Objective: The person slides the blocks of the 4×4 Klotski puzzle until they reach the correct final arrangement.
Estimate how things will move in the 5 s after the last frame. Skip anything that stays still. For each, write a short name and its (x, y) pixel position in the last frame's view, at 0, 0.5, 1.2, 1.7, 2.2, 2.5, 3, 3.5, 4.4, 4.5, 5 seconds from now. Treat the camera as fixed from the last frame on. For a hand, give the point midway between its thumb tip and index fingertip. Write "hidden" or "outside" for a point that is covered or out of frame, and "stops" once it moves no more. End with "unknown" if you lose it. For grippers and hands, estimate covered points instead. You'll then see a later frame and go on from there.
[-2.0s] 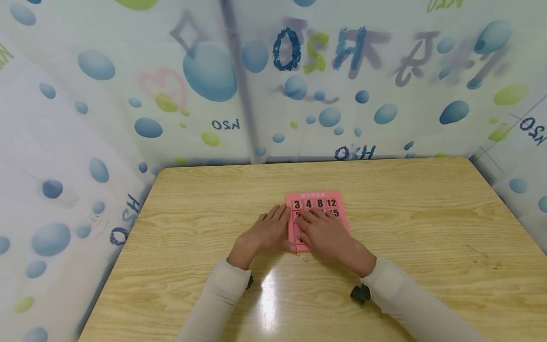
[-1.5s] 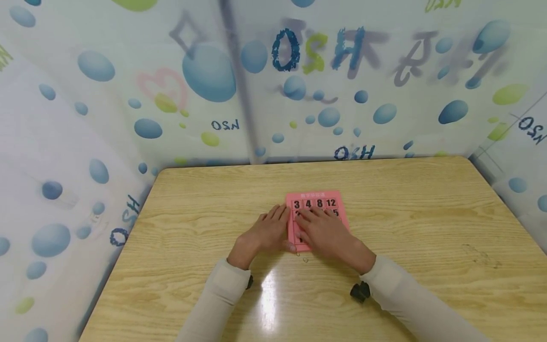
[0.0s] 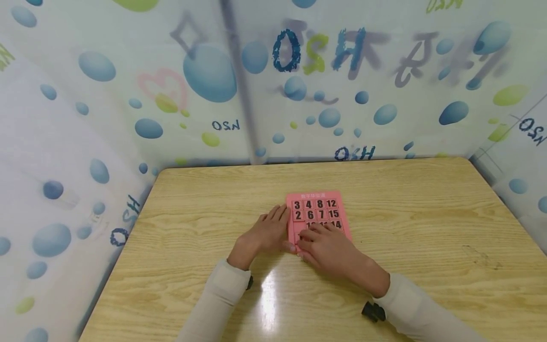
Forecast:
pink number 1 tile: (300, 237) (300, 234) (300, 228) stops
pink number 5 tile: hidden hidden hidden hidden (313, 238) (312, 238) (309, 238) (302, 238) stops
right hand: (294, 249) (293, 244) (294, 240) (297, 241) (308, 247) (308, 249) (304, 249) (299, 249) (309, 246) (311, 246) (321, 245)

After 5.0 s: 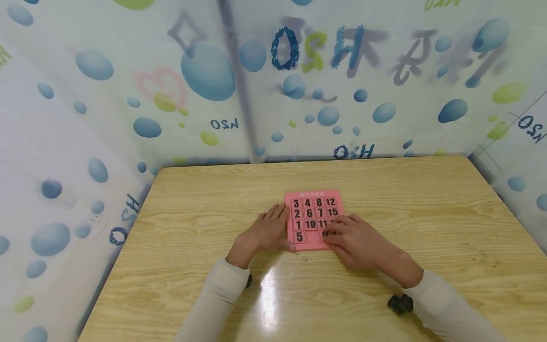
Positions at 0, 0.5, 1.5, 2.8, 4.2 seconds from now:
pink number 9 tile: (325, 236) (325, 236) (317, 236) (312, 237) (312, 237)

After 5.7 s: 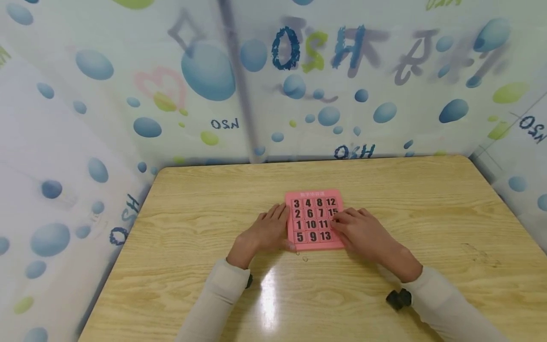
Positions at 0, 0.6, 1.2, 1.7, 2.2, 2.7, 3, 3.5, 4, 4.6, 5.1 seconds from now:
pink number 14 tile: (335, 223) (335, 224) (336, 230) (337, 234) stops
pink number 15 tile: (333, 212) (333, 212) (333, 212) (333, 212) (333, 212) (333, 212) (332, 212) (333, 214) (333, 215) (334, 221) (334, 223)
right hand: (327, 229) (328, 233) (330, 238) (330, 240) (330, 242) (327, 230) (326, 222) (326, 224) (327, 227) (327, 232) (328, 235)

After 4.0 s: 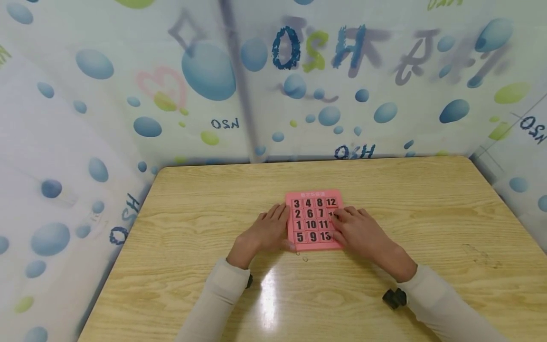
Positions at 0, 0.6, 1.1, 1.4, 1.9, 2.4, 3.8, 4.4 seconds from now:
right hand: (327, 227) (328, 232) (328, 235) (326, 228) (324, 212) (323, 213) (324, 222) (325, 225)

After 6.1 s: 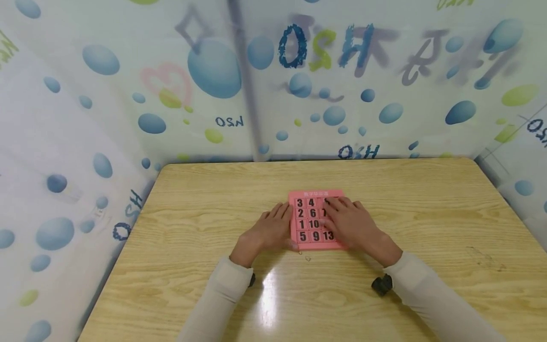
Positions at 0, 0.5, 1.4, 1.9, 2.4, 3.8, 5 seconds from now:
pink number 4 tile: (311, 202) (311, 202) (311, 202) (311, 202) (314, 202) (322, 201) hidden
right hand: (317, 213) (324, 213) (314, 212) (302, 213) (303, 213) (312, 213) (296, 214)

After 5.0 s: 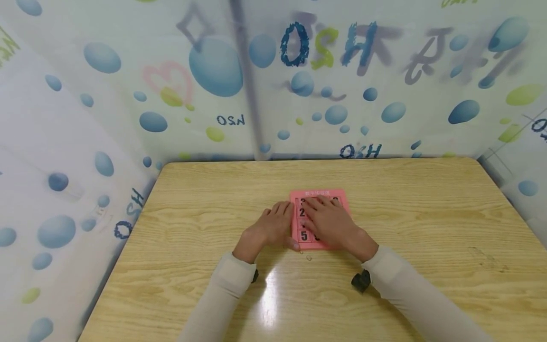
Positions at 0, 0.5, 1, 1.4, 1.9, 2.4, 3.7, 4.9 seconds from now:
pink number 2 tile: (302, 213) (302, 213) (302, 213) (302, 213) (302, 213) (302, 212) (301, 202) (300, 202)
right hand: (298, 213) (301, 213) (305, 212) (308, 212) (303, 219) (296, 222) (295, 214) (298, 229)

